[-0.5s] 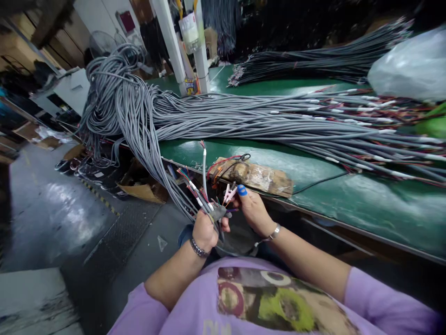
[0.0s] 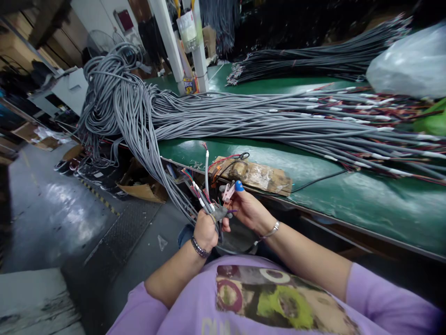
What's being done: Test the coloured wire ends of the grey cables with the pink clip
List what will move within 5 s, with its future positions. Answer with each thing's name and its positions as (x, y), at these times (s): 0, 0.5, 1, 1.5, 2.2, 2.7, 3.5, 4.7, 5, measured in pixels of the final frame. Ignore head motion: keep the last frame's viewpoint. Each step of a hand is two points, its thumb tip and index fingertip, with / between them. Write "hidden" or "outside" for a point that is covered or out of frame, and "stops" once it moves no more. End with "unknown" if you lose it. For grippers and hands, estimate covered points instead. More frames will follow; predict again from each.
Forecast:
bunch of grey cables with coloured wire ends: (205, 204) (203, 211) (204, 207) (205, 213) (206, 211) (208, 217) (197, 214) (205, 205) (204, 206)
left hand: (226, 207)/(223, 211) (223, 207)/(220, 213) (224, 203)/(223, 210) (227, 213)/(226, 221) (225, 212)/(224, 219) (228, 219)/(227, 227) (218, 210)/(220, 217) (227, 207)/(227, 214) (227, 210)/(226, 216)

